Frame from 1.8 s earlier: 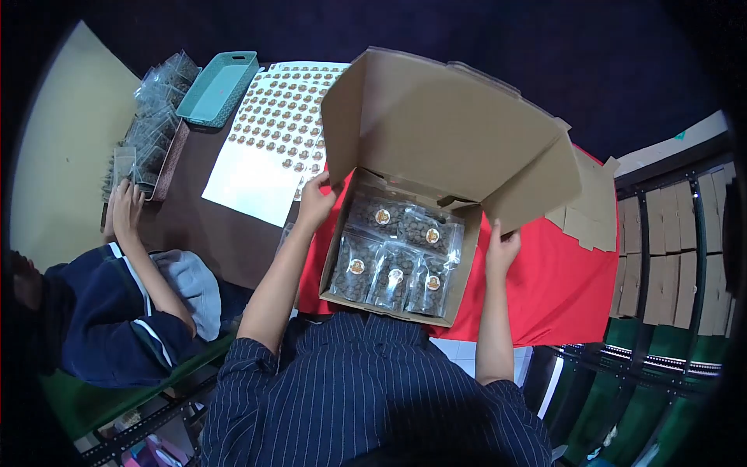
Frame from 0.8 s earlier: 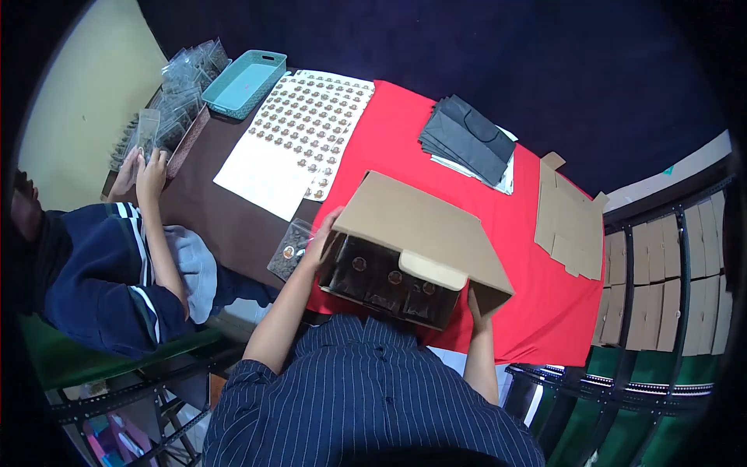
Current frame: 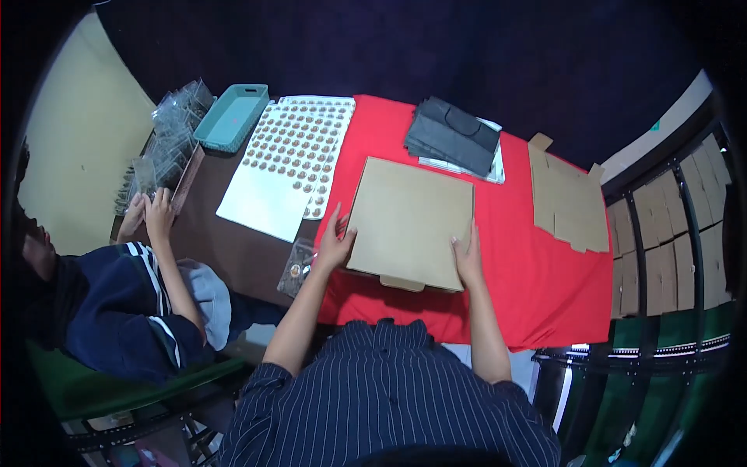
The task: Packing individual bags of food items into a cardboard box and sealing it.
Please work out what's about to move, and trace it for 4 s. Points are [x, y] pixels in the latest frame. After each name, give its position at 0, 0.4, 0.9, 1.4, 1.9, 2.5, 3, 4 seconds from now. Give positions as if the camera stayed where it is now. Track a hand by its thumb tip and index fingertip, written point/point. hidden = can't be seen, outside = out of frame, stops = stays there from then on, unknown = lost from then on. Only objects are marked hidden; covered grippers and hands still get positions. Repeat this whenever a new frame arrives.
left hand: [352, 233]/[342, 208] [362, 294]/[366, 277] [347, 290]/[352, 271] stops
right hand: [450, 245]/[470, 226] [406, 285]/[417, 247] [404, 283]/[410, 253] [404, 282]/[409, 253] [403, 281]/[409, 255] [401, 281]/[407, 258] [390, 279]/[396, 256] unknown

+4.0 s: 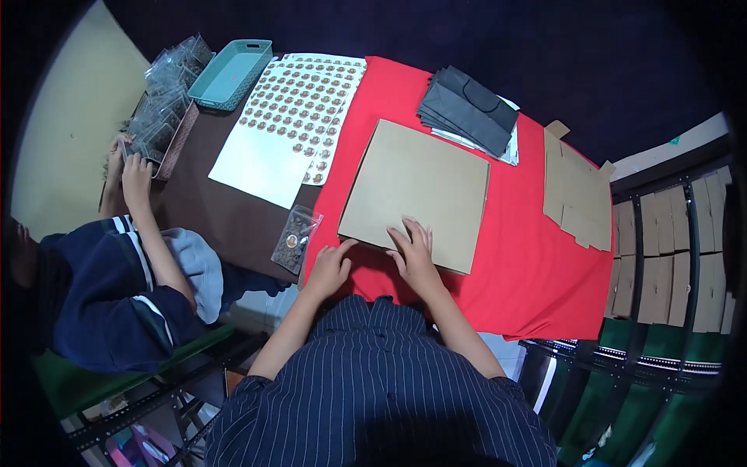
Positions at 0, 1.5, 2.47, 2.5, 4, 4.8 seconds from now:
round logo sticker: hidden hidden hidden hidden [323, 141] [369, 213]
left hand: [346, 262]/[352, 242] [389, 224]/[393, 199] [308, 179]/[312, 167] [309, 178]/[310, 164] [316, 176]/[315, 159] [357, 213]/[356, 213]

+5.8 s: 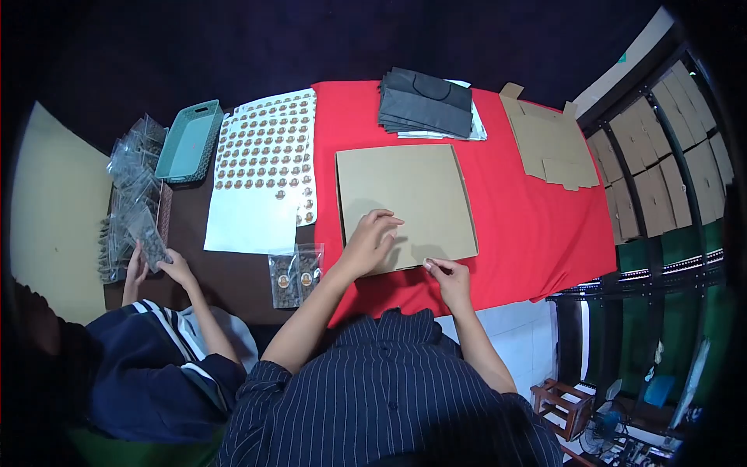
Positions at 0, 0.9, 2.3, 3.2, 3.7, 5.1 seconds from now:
left hand: [393, 236]/[397, 224] [406, 242]/[405, 224] [419, 269]/[412, 229] stops
right hand: [428, 263]/[427, 261] [420, 268]/[436, 267] [429, 268]/[437, 269] [429, 267]/[430, 262] [430, 267]/[430, 262] [427, 259]/[463, 227]

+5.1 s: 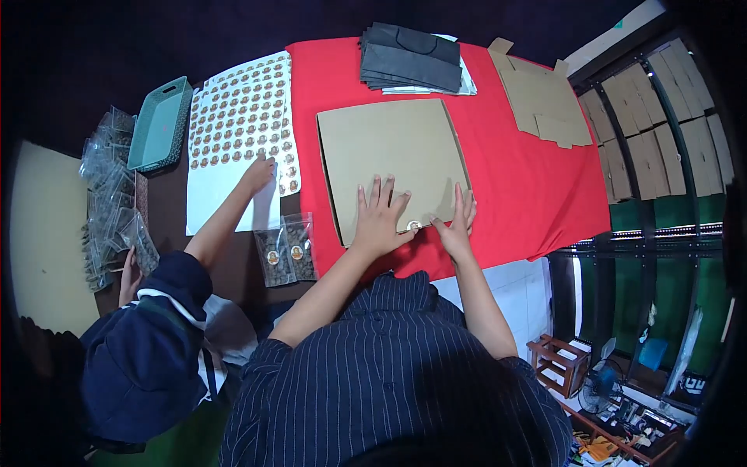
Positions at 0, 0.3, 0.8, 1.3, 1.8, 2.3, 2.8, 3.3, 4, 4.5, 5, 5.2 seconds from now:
round logo sticker: [414, 226] [414, 225] [412, 222] [411, 222] [412, 223] [413, 222] [413, 223] [413, 223] [413, 225] [413, 225] [405, 239] [406, 236]
left hand: [414, 231]/[406, 193] [417, 232]/[406, 192] [416, 229]/[406, 193] [415, 228]/[406, 190] [414, 230]/[405, 190] [417, 226]/[405, 189] [417, 228]/[406, 189] [417, 226]/[407, 190] [409, 232]/[408, 194] [381, 242]/[407, 198] [354, 235]/[328, 201] [354, 235]/[328, 205]
right hand: [423, 221]/[458, 186] [414, 224]/[454, 185] [411, 225]/[449, 184] [410, 223]/[455, 183] [410, 226]/[443, 185] [414, 223]/[443, 188] [421, 217]/[444, 189] [435, 211]/[447, 189] [441, 208]/[468, 188] [449, 201]/[471, 201] [450, 218]/[454, 209] [453, 216]/[456, 207]

